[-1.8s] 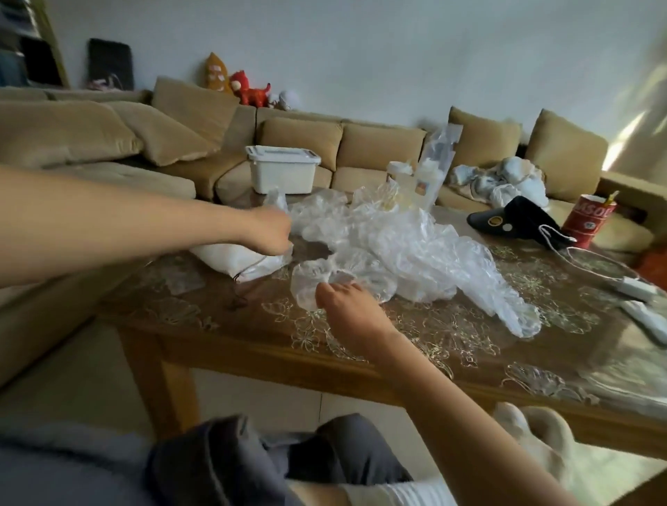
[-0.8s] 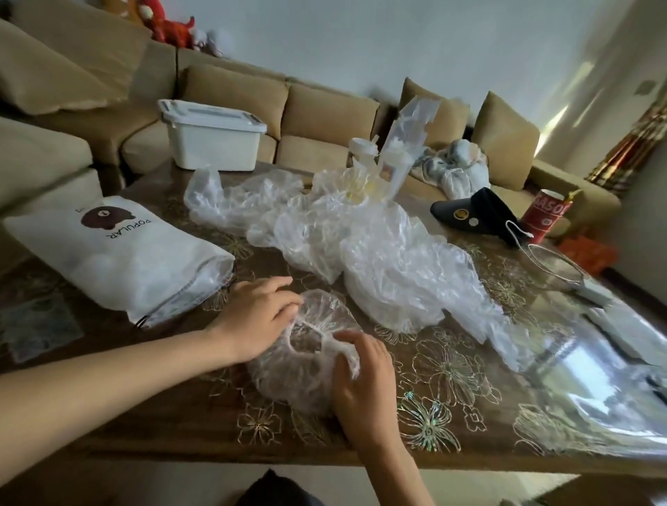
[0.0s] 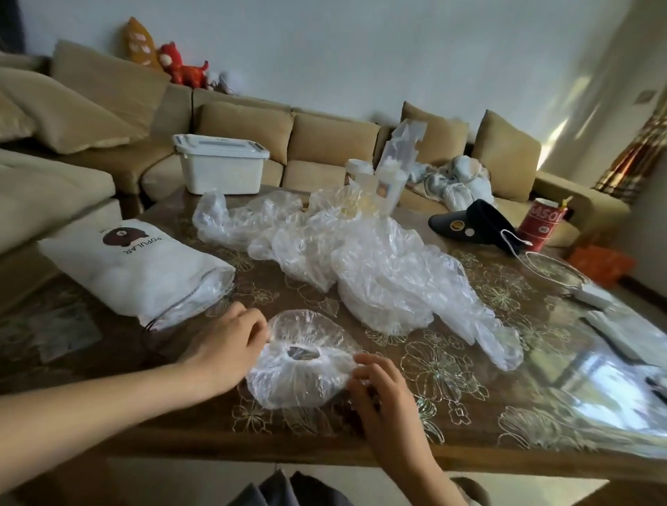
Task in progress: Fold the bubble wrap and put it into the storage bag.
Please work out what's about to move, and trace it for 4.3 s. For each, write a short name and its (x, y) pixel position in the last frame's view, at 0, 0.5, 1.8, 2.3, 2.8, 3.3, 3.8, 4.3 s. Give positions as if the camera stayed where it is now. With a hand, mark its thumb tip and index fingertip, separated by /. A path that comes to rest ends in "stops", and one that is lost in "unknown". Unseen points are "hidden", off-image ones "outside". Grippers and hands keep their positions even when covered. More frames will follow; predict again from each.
clear plastic elastic cover: (302, 360) (323, 376) (320, 348) (323, 352) (363, 367) (344, 363) (353, 375) (372, 374)
left hand: (276, 323)/(274, 326) (304, 452)/(335, 364) (298, 321)/(280, 331) (289, 331)/(281, 339) (327, 362)/(340, 347) (344, 355)/(337, 340) (367, 332)/(363, 329) (361, 296)/(374, 331)
right hand: (347, 378)/(342, 379) (353, 445)/(350, 370) (366, 340)/(375, 369) (379, 332)/(372, 325) (328, 378)/(320, 367) (363, 367)/(370, 370) (377, 320)/(360, 322) (378, 351)/(381, 343)

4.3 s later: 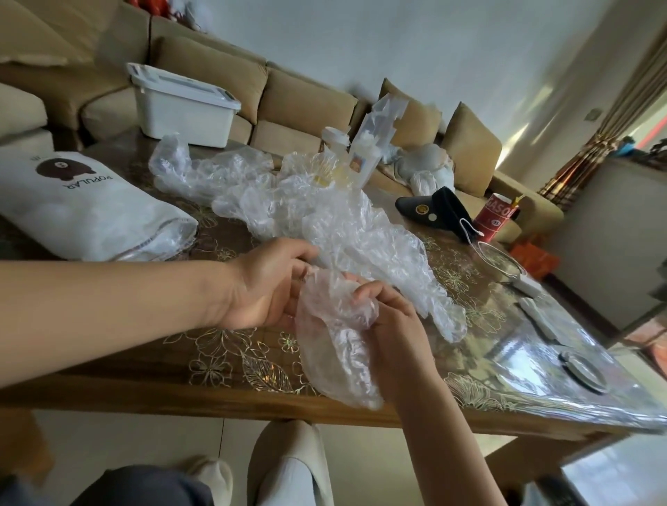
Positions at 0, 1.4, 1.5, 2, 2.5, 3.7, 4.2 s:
clear plastic elastic cover: (336, 334) (332, 311) (328, 311) (289, 313) (218, 269) hidden hidden
clear plastic elastic cover: (446, 316) (446, 316) (446, 316) (446, 316) (446, 316) (446, 316) (427, 292)
white drawstring storage bag with bear logo: (89, 209) (89, 209) (89, 209) (89, 209) (82, 201) (191, 224) (191, 219)
left hand: (331, 259)/(341, 294) (357, 334)/(340, 319) (322, 326)/(327, 314) (271, 316)/(284, 310) (140, 245)/(147, 213) (228, 275)/(223, 241) (316, 227)/(295, 201)
right hand: (342, 314)/(348, 305) (319, 321)/(350, 300) (316, 318)/(336, 306) (304, 335)/(304, 329) (234, 273)/(217, 278) (279, 278)/(271, 265) (423, 305)/(421, 294)

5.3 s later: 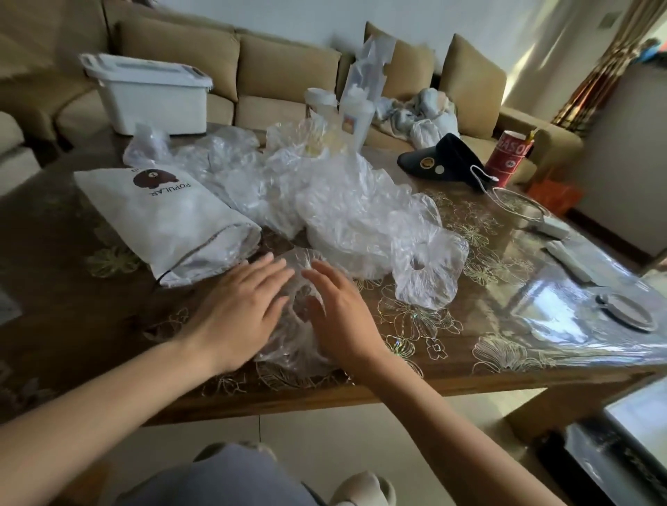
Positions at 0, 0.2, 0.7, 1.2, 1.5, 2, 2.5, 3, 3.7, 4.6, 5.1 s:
clear plastic elastic cover: (295, 318) (295, 318) (299, 315) (266, 305) (290, 305) (281, 311) (277, 302) (270, 302) (273, 312) (278, 302) (267, 309)
left hand: (294, 293)/(292, 256) (302, 323)/(293, 266) (265, 294)/(263, 258) (162, 294)/(159, 281) (287, 377)/(288, 335) (297, 387)/(299, 325) (230, 305)/(235, 329) (234, 278)/(205, 299) (258, 311)/(254, 307) (279, 257)/(294, 268) (261, 291)/(269, 284)
right hand: (310, 297)/(304, 265) (299, 307)/(305, 267) (328, 311)/(322, 286) (276, 301)/(268, 283) (337, 349)/(309, 310) (314, 351)/(295, 336) (315, 281)/(334, 312) (314, 275)/(324, 258) (296, 293)/(299, 275) (277, 278)/(273, 278) (269, 285)/(269, 288)

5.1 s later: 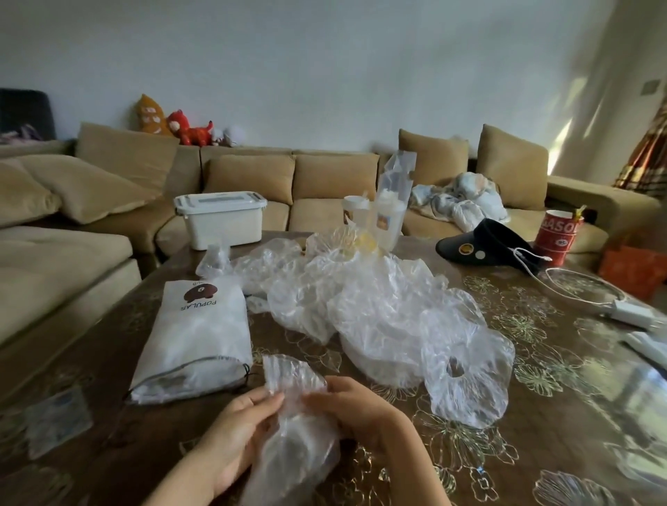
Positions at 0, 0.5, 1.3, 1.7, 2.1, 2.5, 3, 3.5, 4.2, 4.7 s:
clear plastic elastic cover: (292, 428) (302, 441) (284, 405) (294, 402) (306, 412) (308, 412) (287, 377) (273, 389) (264, 397) (175, 408)
left hand: (288, 406)/(296, 398) (273, 371)/(297, 388) (296, 408)/(299, 394) (297, 419)/(294, 395) (303, 380)/(321, 401) (311, 410)/(315, 402) (273, 389)/(290, 386) (277, 373)/(293, 370) (238, 400)/(246, 400) (156, 395)/(162, 369)
right hand: (296, 399)/(297, 401) (329, 407)/(306, 412) (314, 441)/(293, 363) (288, 424)/(292, 413) (319, 404)/(324, 390) (310, 407)/(320, 399) (275, 396)/(291, 386) (283, 409)/(279, 388) (271, 399)/(274, 395) (191, 401)/(190, 397)

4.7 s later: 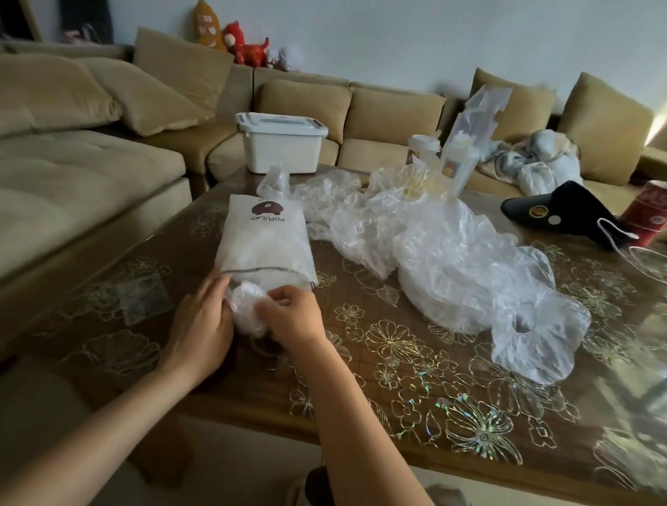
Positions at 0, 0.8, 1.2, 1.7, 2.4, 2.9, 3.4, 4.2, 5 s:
clear plastic elastic cover: (539, 333) (539, 333) (539, 333) (555, 336) (412, 323) (360, 329) (363, 325) (352, 358) (355, 342)
white drawstring storage bag with bear logo: (266, 243) (261, 246) (268, 249) (279, 259) stops
left hand: (230, 293)/(232, 272) (218, 316)/(240, 283) (241, 322)/(252, 328) (327, 333)/(343, 325) (334, 315)/(332, 314) (352, 330)/(344, 313) (338, 358)/(332, 308) (344, 433)/(352, 349) (318, 308)/(302, 345)
right hand: (261, 303)/(260, 300) (260, 292)/(254, 289) (313, 296)/(301, 287) (488, 317)/(483, 297) (356, 314)/(352, 300) (396, 313)/(388, 283) (409, 330)/(411, 309) (399, 370)/(387, 368) (403, 322)/(414, 361)

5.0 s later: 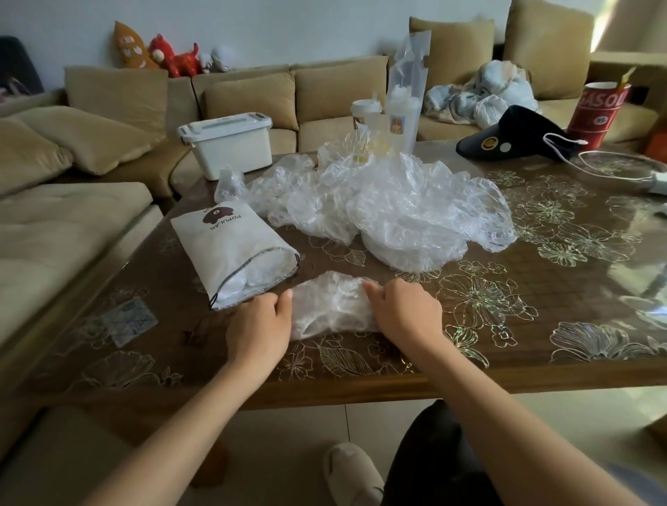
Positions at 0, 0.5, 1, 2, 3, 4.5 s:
clear plastic elastic cover: (330, 306) (336, 307) (333, 299) (338, 270) (356, 330) (185, 287)
left hand: (286, 284)/(280, 321) (339, 296)/(334, 265) (332, 317)/(320, 281) (311, 259)/(320, 253) (301, 254)/(356, 283) (204, 299)/(206, 292)
right hand: (365, 276)/(385, 307) (343, 282)/(337, 259) (335, 310)/(351, 274) (373, 250)/(361, 267) (362, 297)/(343, 297) (232, 323)/(175, 288)

